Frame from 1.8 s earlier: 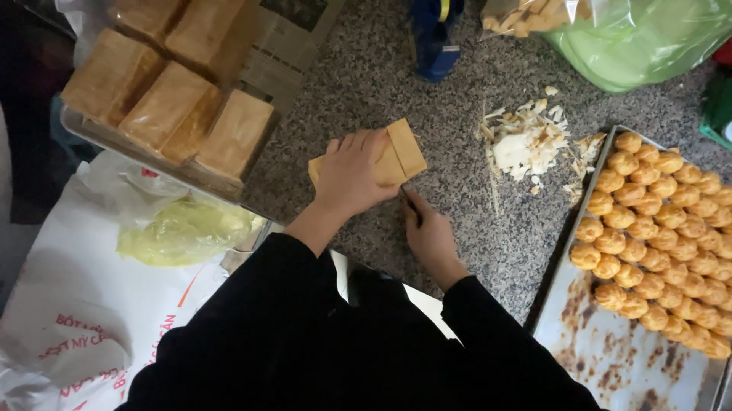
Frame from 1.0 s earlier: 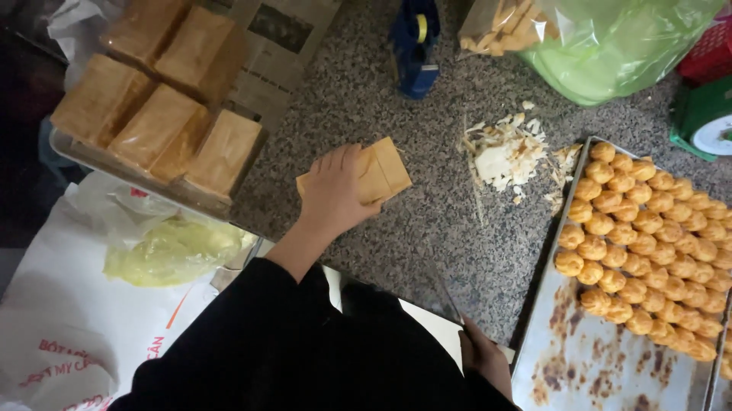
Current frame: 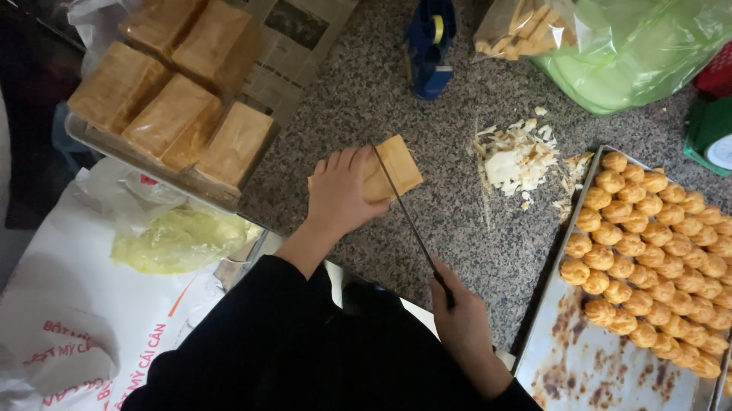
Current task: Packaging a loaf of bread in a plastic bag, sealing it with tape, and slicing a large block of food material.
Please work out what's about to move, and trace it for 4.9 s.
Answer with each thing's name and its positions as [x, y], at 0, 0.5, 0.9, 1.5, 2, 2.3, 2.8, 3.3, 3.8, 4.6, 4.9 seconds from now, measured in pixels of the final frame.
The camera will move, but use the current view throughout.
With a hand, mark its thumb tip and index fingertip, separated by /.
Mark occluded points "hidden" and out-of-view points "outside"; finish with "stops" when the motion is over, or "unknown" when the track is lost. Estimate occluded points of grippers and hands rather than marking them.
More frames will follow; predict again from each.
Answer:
long black-handled knife: [416, 233] [398, 195] [412, 224] [412, 223] [397, 196] [416, 230] [406, 222] [396, 206] [394, 203] [403, 222] [393, 206]
right hand: [434, 284]/[433, 258] [416, 239]/[414, 216] [428, 272]/[428, 249] [432, 273]/[429, 252] [413, 238]/[414, 222] [436, 277]/[434, 253] [426, 269]/[423, 246] [410, 238]/[407, 217] [409, 229]/[404, 212] [419, 265]/[420, 245] [411, 237]/[407, 218]

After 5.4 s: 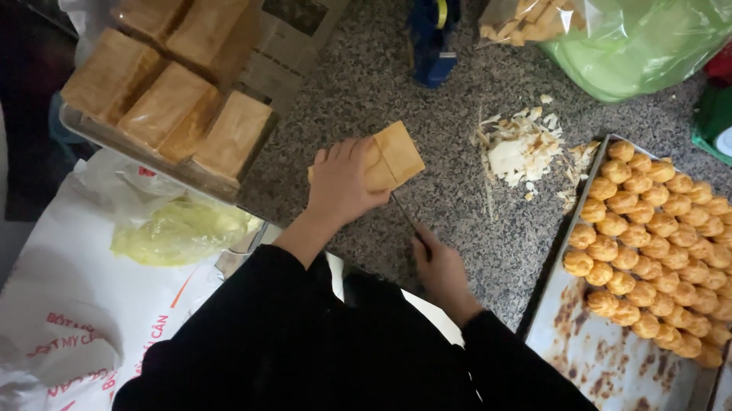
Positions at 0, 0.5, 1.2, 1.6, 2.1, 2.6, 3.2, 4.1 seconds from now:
long black-handled knife: [398, 203] [403, 211] [424, 246] [449, 261] [417, 222] [414, 223] [392, 187] [388, 183]
left hand: [394, 192]/[368, 140] [394, 192]/[370, 139] [392, 188]/[369, 140] [380, 196]/[361, 144] stops
right hand: [417, 239]/[417, 225] [421, 250]/[419, 231] [448, 302]/[446, 278] [469, 320]/[472, 301] [439, 278]/[439, 253] [437, 279]/[435, 254] [410, 222]/[409, 205] [407, 227]/[404, 205]

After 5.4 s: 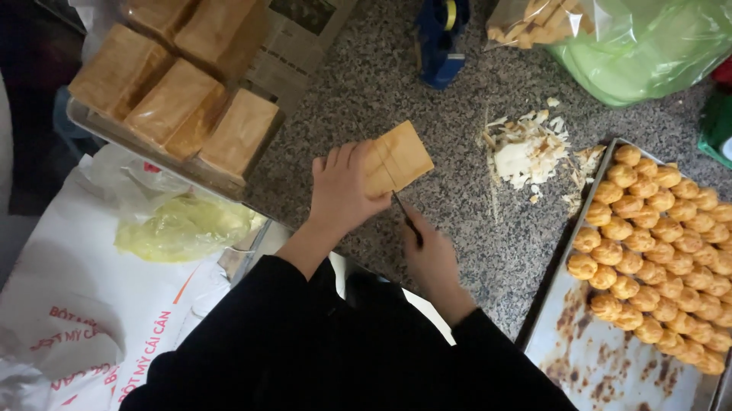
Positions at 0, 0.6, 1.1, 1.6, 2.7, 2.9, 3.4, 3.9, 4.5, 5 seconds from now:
long black-handled knife: [396, 196] [394, 195] [393, 198] [399, 209] [408, 235] [392, 198] [397, 208] [406, 225] [407, 222] [401, 217]
right hand: [408, 229]/[406, 208] [408, 228]/[403, 210] [408, 229]/[405, 210] [414, 246]/[411, 226] [426, 275]/[426, 254] [409, 234]/[405, 214] [415, 250]/[412, 229] [421, 260]/[419, 240] [423, 260]/[418, 240] [417, 253]/[416, 236]

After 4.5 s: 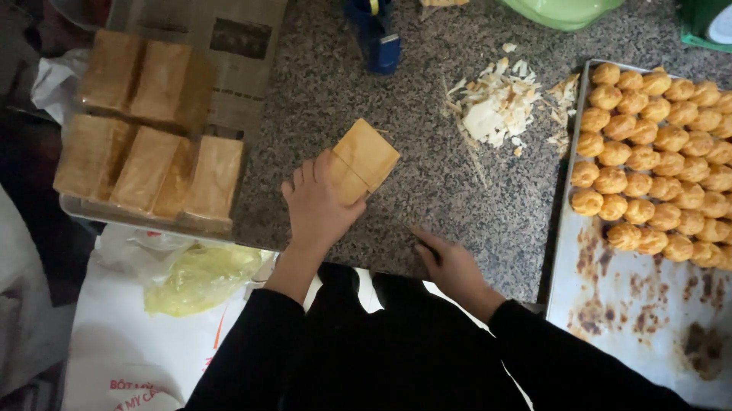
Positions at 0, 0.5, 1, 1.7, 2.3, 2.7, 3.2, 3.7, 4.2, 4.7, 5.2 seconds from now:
long black-handled knife: [391, 215] [385, 211] [379, 204] [435, 219] [398, 220] [398, 217] [366, 186] [392, 213] [379, 202] [366, 191] [363, 191]
right hand: [417, 247]/[408, 228] [410, 242]/[406, 224] [407, 238]/[400, 219] [459, 282]/[459, 254] [433, 260]/[422, 235] [435, 263]/[426, 239] [396, 222]/[386, 202] [426, 251]/[417, 228] [411, 238]/[400, 215] [394, 224]/[383, 203] [392, 223]/[382, 201]

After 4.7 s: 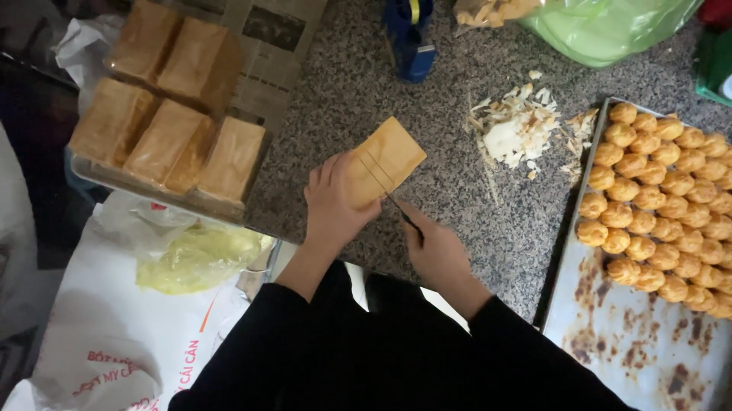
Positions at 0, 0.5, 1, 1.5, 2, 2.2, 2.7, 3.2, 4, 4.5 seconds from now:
long black-handled knife: [385, 192] [382, 191] [396, 209] [417, 230] [414, 231] [398, 213] [410, 224] [404, 218] [390, 203] [407, 222]
left hand: [376, 203]/[350, 154] [376, 204]/[350, 153] [376, 204]/[350, 152] [377, 203]/[350, 152] [377, 202]/[350, 153] [377, 204]/[351, 152] [377, 201]/[350, 151] [377, 201]/[348, 153] [365, 216]/[312, 172] [360, 218]/[323, 184]
right hand: [410, 228]/[400, 205] [407, 226]/[399, 204] [424, 245]/[413, 221] [440, 267]/[430, 242] [439, 261]/[429, 237] [422, 244]/[414, 222] [437, 260]/[430, 238] [430, 254]/[420, 232] [413, 238]/[407, 219] [431, 261]/[425, 238]

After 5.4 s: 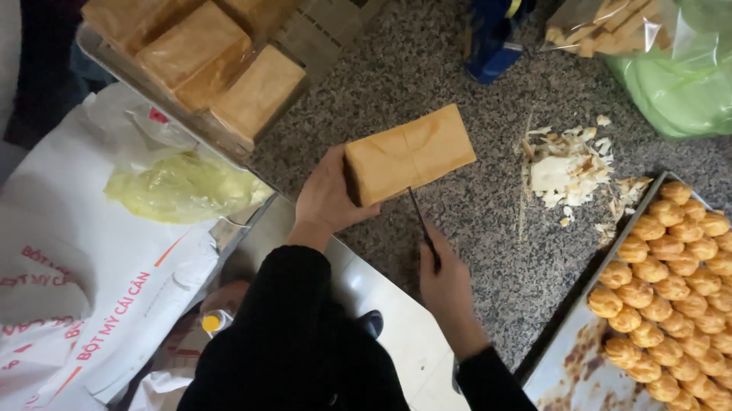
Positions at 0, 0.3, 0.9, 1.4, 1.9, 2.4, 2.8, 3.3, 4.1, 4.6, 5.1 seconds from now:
long black-handled knife: [415, 205] [422, 225] [420, 227] [428, 249] [428, 250] [461, 307] [465, 277] [429, 216] [429, 229] [430, 229] [410, 182]
left hand: [382, 209]/[346, 152] [377, 208]/[350, 150] [378, 206]/[349, 147] [379, 207]/[348, 146] [378, 204]/[348, 148] [382, 206]/[352, 149] [379, 211]/[348, 148] [410, 200]/[386, 128] [405, 190]/[389, 129] [402, 195]/[386, 129] [400, 195]/[386, 133]
right hand: [427, 246]/[428, 223] [433, 280]/[437, 253] [433, 276]/[432, 250] [439, 297]/[441, 264] [441, 299]/[440, 276] [477, 376]/[481, 353] [464, 351]/[473, 329] [448, 293]/[450, 265] [448, 298]/[450, 271] [447, 300]/[450, 271] [424, 237]/[427, 213]

